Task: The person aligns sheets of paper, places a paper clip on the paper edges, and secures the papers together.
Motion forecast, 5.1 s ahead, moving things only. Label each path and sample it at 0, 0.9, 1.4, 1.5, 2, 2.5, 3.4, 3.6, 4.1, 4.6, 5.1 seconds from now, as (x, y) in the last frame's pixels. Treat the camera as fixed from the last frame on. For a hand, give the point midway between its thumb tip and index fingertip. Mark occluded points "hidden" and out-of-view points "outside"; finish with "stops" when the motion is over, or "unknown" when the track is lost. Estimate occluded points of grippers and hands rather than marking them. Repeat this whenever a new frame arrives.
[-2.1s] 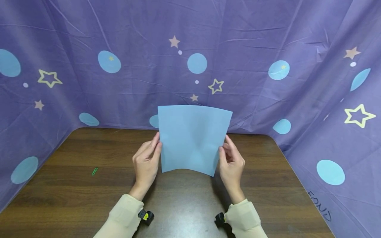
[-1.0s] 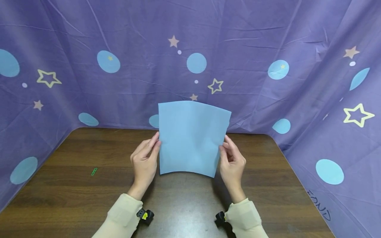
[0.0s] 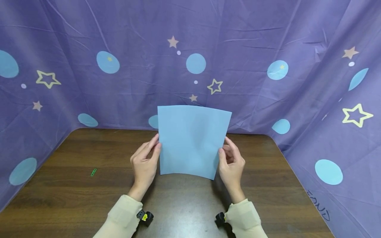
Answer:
right hand: (218, 144) (218, 145) (219, 144) (219, 144) (220, 141) (224, 133) (216, 109) (211, 108) (195, 109) (185, 110) (178, 110)

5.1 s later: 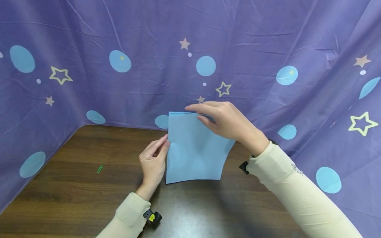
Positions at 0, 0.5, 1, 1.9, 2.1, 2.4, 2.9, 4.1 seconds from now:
right hand: (188, 113) (182, 113) (179, 113) (178, 113) stops

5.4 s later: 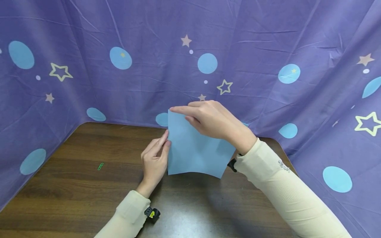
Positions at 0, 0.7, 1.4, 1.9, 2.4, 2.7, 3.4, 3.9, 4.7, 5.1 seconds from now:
right hand: (176, 112) (176, 112) (178, 113) (180, 113) (181, 114) (182, 114) (183, 114) (186, 114) (190, 114) (190, 115)

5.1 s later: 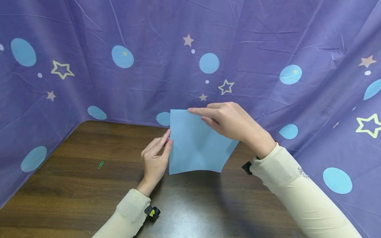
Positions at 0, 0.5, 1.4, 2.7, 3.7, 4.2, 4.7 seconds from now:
right hand: (192, 114) (196, 115) (198, 114) (202, 115) (207, 116) (210, 116) (211, 116)

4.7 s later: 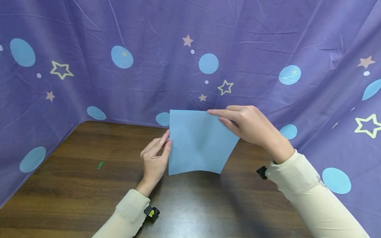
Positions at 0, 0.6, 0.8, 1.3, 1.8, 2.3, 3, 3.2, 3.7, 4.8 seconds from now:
right hand: (211, 116) (213, 116) (215, 116) (218, 116) (219, 116) (222, 117) (226, 117) (227, 117) (229, 118) (233, 118)

